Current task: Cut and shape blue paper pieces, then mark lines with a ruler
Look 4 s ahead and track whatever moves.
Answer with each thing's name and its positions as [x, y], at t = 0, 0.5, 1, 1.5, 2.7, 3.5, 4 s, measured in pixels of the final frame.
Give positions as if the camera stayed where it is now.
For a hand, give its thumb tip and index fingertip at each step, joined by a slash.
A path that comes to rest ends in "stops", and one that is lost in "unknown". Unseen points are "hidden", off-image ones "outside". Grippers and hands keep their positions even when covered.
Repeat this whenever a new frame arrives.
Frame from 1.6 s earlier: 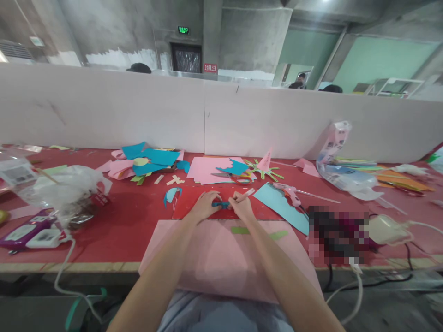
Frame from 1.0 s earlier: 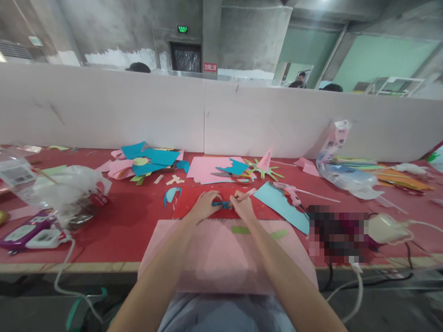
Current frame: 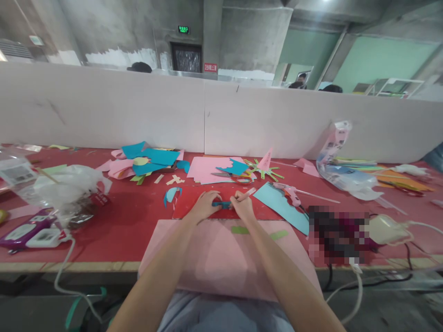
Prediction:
right hand: [233, 198]/[237, 202] [233, 198]/[238, 202] [234, 197]/[238, 202] [234, 197]/[239, 201] [236, 197]/[241, 201] [236, 197]/[241, 201] [244, 188]/[242, 192]

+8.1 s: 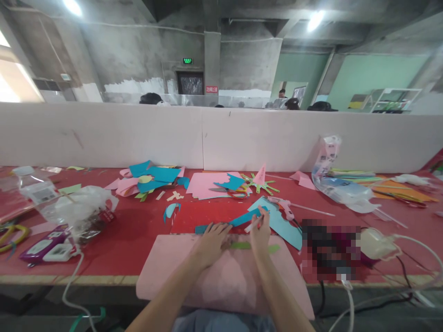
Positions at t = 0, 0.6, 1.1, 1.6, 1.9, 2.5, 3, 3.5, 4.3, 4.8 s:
pink pen: [253, 224] [252, 225] [255, 224] [258, 224] [259, 224] [254, 226] [256, 224] [261, 227] [239, 244] [241, 246]
left hand: [229, 241]/[233, 227] [235, 239]/[235, 227] [232, 237]/[233, 227] [229, 237]/[233, 227] [229, 236]/[233, 227] [228, 237]/[233, 227] [228, 237]/[233, 227] [229, 237]/[232, 228] [229, 250]/[236, 237] [229, 247]/[235, 240]

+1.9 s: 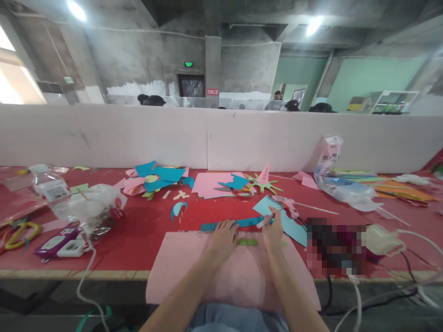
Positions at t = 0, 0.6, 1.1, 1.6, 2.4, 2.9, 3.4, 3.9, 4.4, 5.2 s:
pink pen: [264, 221] [260, 223] [262, 221] [266, 224] [245, 240] [248, 242] [245, 215] stops
left hand: [236, 233]/[239, 224] [235, 233]/[239, 224] [235, 234]/[239, 224] [235, 234]/[238, 225] [236, 246]/[242, 234] stops
right hand: [267, 215]/[268, 206] [265, 219]/[264, 208] [266, 220]/[265, 208] [260, 215]/[256, 209] [241, 231]/[232, 224] [243, 230]/[238, 225] [236, 208]/[234, 217] [234, 212]/[239, 219] stops

